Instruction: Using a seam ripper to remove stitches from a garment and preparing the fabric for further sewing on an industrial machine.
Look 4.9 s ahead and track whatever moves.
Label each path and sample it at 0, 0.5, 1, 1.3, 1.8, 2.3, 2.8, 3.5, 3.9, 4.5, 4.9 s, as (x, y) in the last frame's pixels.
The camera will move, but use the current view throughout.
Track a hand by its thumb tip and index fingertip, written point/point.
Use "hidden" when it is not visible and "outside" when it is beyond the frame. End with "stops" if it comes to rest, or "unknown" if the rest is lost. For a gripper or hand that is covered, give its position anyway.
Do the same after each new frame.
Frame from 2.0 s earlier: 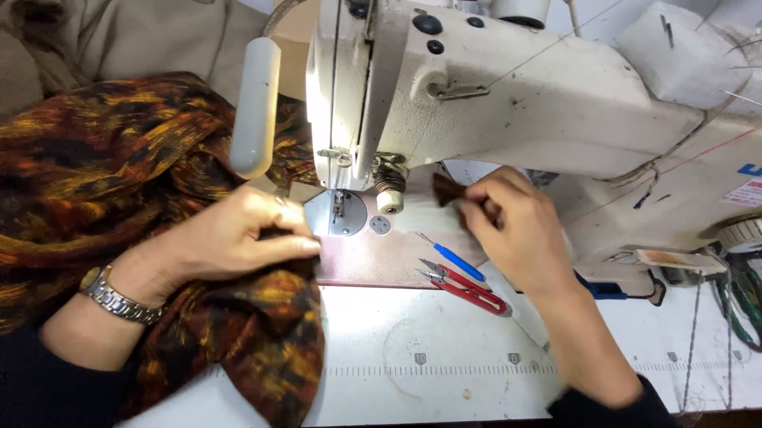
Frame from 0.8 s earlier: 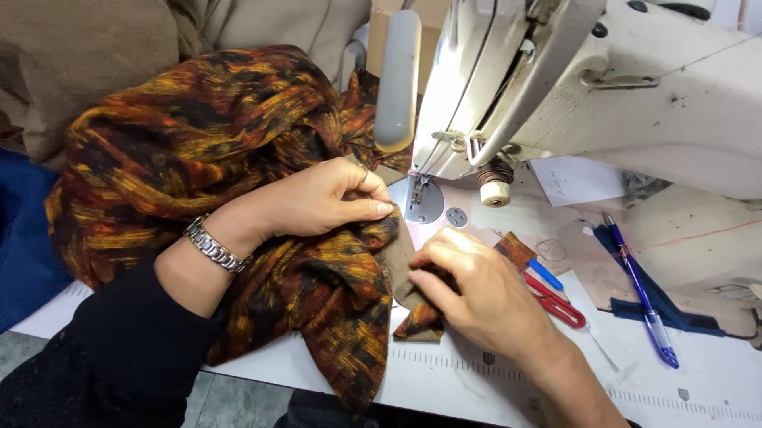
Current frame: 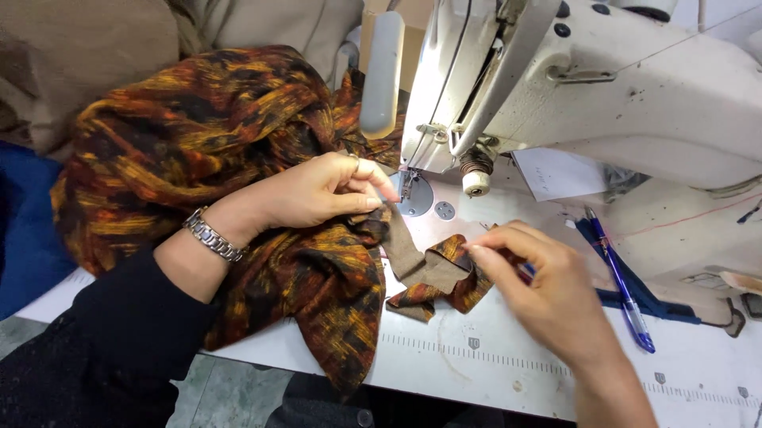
orange and black patterned garment: (226, 178) (211, 186) (215, 211) (214, 212) (214, 208) (213, 213) (213, 214) (196, 190) (268, 280) (272, 264) (275, 278)
patterned fabric strip with tan backing: (441, 271) (426, 321) stops
left hand: (379, 204)/(397, 205) (366, 205)/(368, 201) (398, 237)/(402, 222) (406, 267)/(397, 240) (385, 254)/(399, 237) (381, 262)/(408, 247) (410, 271)/(407, 249) (396, 174)/(385, 170) (328, 117)/(323, 116) (311, 184)/(310, 183) (285, 210)/(287, 203)
right hand: (472, 251)/(465, 256) (409, 245)/(407, 253) (422, 265)/(413, 264) (426, 268)/(422, 266) (432, 272)/(449, 234) (433, 266)/(432, 268) (421, 265)/(435, 274) (371, 280)/(368, 240) (360, 344)/(361, 321) (469, 273)/(462, 249) (352, 326)/(355, 280)

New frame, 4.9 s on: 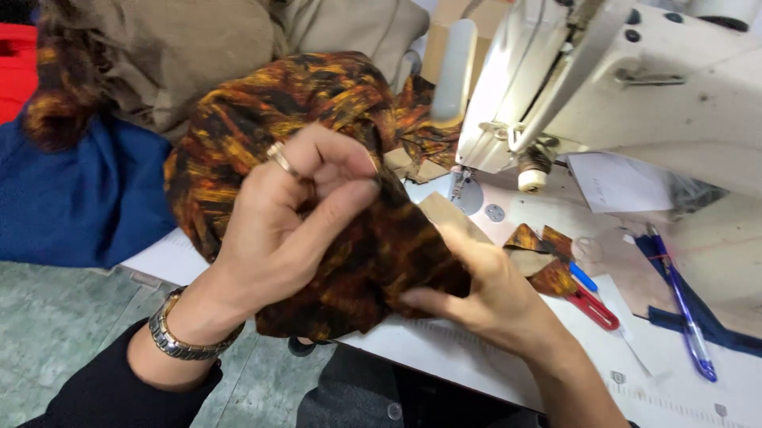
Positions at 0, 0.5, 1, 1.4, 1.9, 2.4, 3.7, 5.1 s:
orange and black patterned garment: (345, 244) (322, 197) (336, 146) (347, 179) (353, 258) (384, 257) (338, 251) (344, 280)
left hand: (366, 180)/(367, 175) (207, 73)/(202, 73) (374, 215)/(368, 215) (208, 115)/(205, 83) (421, 193)/(407, 200) (436, 197)/(430, 205) (403, 198)/(391, 205) (398, 246)/(378, 218)
right hand: (404, 299)/(409, 260) (538, 250)/(532, 239) (552, 252)/(536, 242) (591, 326)/(590, 293) (555, 341)/(544, 324) (589, 332)/(580, 313) (433, 262)/(422, 230) (436, 195)/(432, 203)

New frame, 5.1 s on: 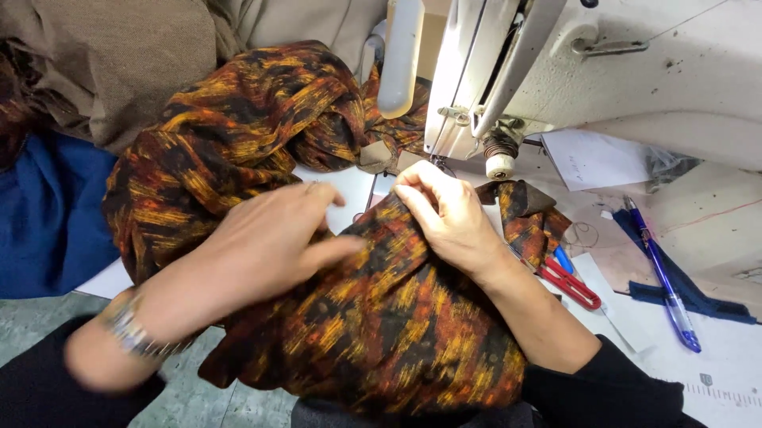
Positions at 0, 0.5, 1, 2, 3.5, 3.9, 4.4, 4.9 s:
orange and black patterned garment: (310, 285) (308, 255) (309, 258) (300, 202) (337, 244) (354, 242) (356, 241) (344, 236)
left hand: (364, 245)/(343, 216) (380, 194)/(373, 184) (365, 198)/(352, 197) (372, 288)/(386, 212) (516, 358)/(539, 314) (518, 362)/(552, 314) (524, 370)/(556, 316) (514, 366)/(546, 322)
right hand: (400, 187)/(397, 195) (412, 239)/(415, 208) (375, 284)/(377, 229) (398, 310)/(415, 248) (595, 364)/(579, 333) (598, 354)/(577, 332) (592, 344)/(573, 318) (598, 341)/(581, 314)

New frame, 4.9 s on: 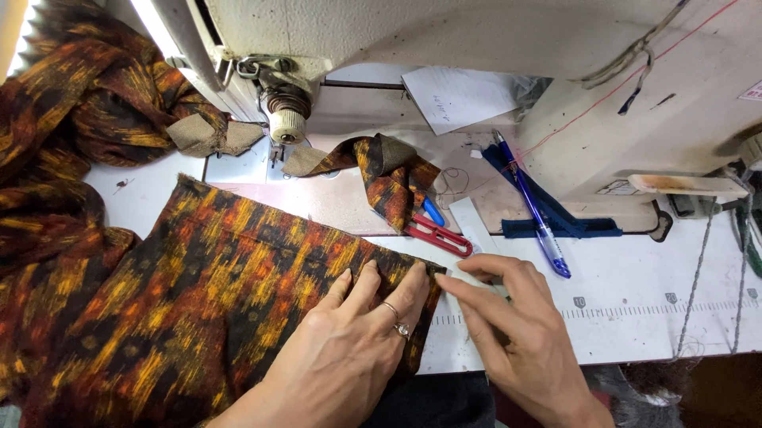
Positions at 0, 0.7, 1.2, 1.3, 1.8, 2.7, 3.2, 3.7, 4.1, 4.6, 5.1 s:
orange and black patterned garment: (149, 250) (148, 250) (147, 253) (146, 256) (159, 250) (165, 249) (167, 248) (166, 246) (160, 250) (165, 246) (167, 241)
small white tailor's chalk: (475, 153) hidden hidden hidden (482, 258) (469, 265) (476, 267) (477, 265) (478, 264) (471, 262) (460, 271)
left hand: (394, 342)/(422, 287) (395, 347)/(420, 293) (399, 343)/(413, 302) (401, 344)/(411, 307) (411, 343)/(411, 324) (424, 328)/(442, 274) (419, 334)/(429, 297) (426, 331)/(425, 305) (417, 320)/(423, 287) (418, 328)/(417, 308) (416, 326)/(418, 308)
right hand: (465, 299)/(443, 275) (499, 164)/(476, 156) (477, 156)/(478, 153) (479, 156)/(481, 152) (484, 270)/(472, 246) (469, 276)/(477, 270) (476, 278)/(466, 261) (476, 272)/(477, 277) (473, 271)/(474, 265) (470, 269)/(470, 275) (463, 268)/(469, 287)

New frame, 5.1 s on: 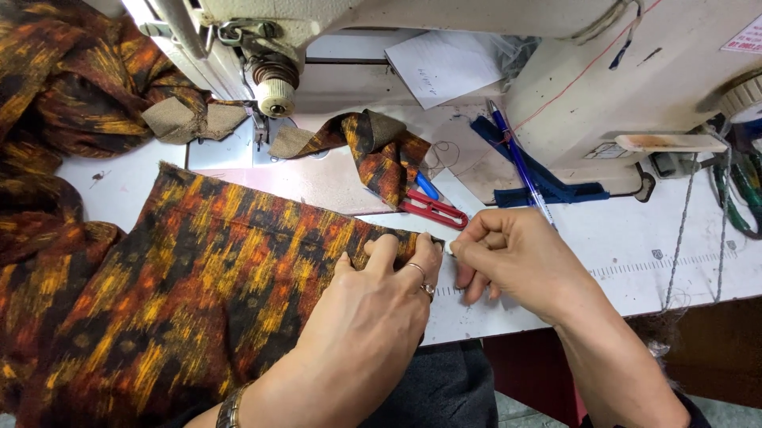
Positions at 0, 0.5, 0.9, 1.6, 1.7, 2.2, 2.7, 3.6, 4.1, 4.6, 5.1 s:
orange and black patterned garment: (143, 238) (143, 241) (142, 239) (144, 240) (145, 241) (144, 251) (33, 268) (18, 263) (38, 250) (41, 251) (22, 254)
small white tailor's chalk: (449, 247) (443, 253) (443, 246) (474, 227) (480, 228) (456, 265) (394, 274) (369, 247) (361, 231) (349, 218) (415, 200)
left hand: (409, 305)/(409, 288) (404, 303)/(406, 288) (404, 304)/(405, 288) (400, 244)/(389, 243) (404, 245)/(387, 241) (415, 251)/(404, 242) (345, 251)/(341, 251) (338, 251)/(336, 249) (339, 232)/(348, 238) (340, 224)/(344, 232) (333, 247)/(332, 223)
right hand: (451, 244)/(458, 262) (446, 245)/(453, 267) (444, 243)/(452, 264) (478, 225)/(480, 243) (485, 227)/(483, 241) (462, 264)/(466, 276) (396, 274)/(406, 285) (371, 245)/(382, 260) (364, 232)/(373, 243) (354, 219)/(356, 228) (422, 212)/(444, 236)

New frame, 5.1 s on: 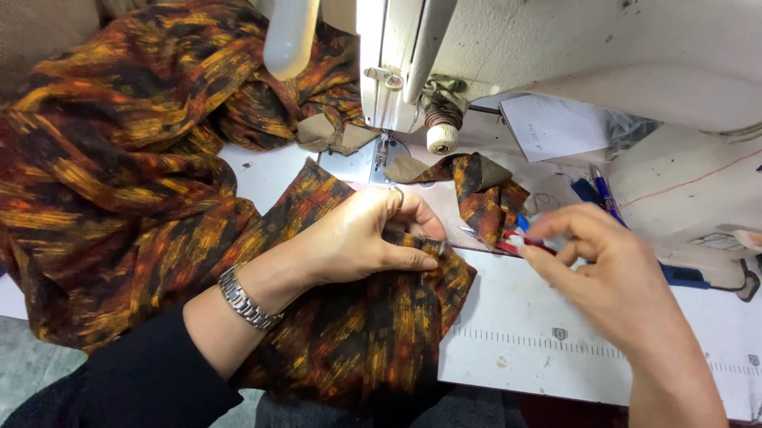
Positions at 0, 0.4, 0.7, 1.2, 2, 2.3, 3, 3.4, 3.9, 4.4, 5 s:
orange and black patterned garment: (208, 214) (194, 202) (186, 187) (214, 165) (166, 150) (174, 159) (172, 163) (179, 164) (176, 165) stops
left hand: (437, 267)/(439, 245) (414, 266)/(405, 226) (330, 303)/(318, 201) (138, 85)/(134, 75) (371, 207)/(363, 237) (346, 239)/(357, 247) (401, 248)/(385, 200) (396, 223)/(355, 218) (386, 219)/(399, 211) (378, 198)/(359, 210) (368, 189)/(367, 178)
right hand: (521, 254)/(538, 281) (428, 241)/(431, 246) (445, 220)/(444, 227) (420, 228)/(420, 230) (416, 200)/(410, 192) (420, 203)/(411, 194) (422, 199)/(405, 203) (408, 209)/(404, 199) (407, 214)/(399, 219) stops

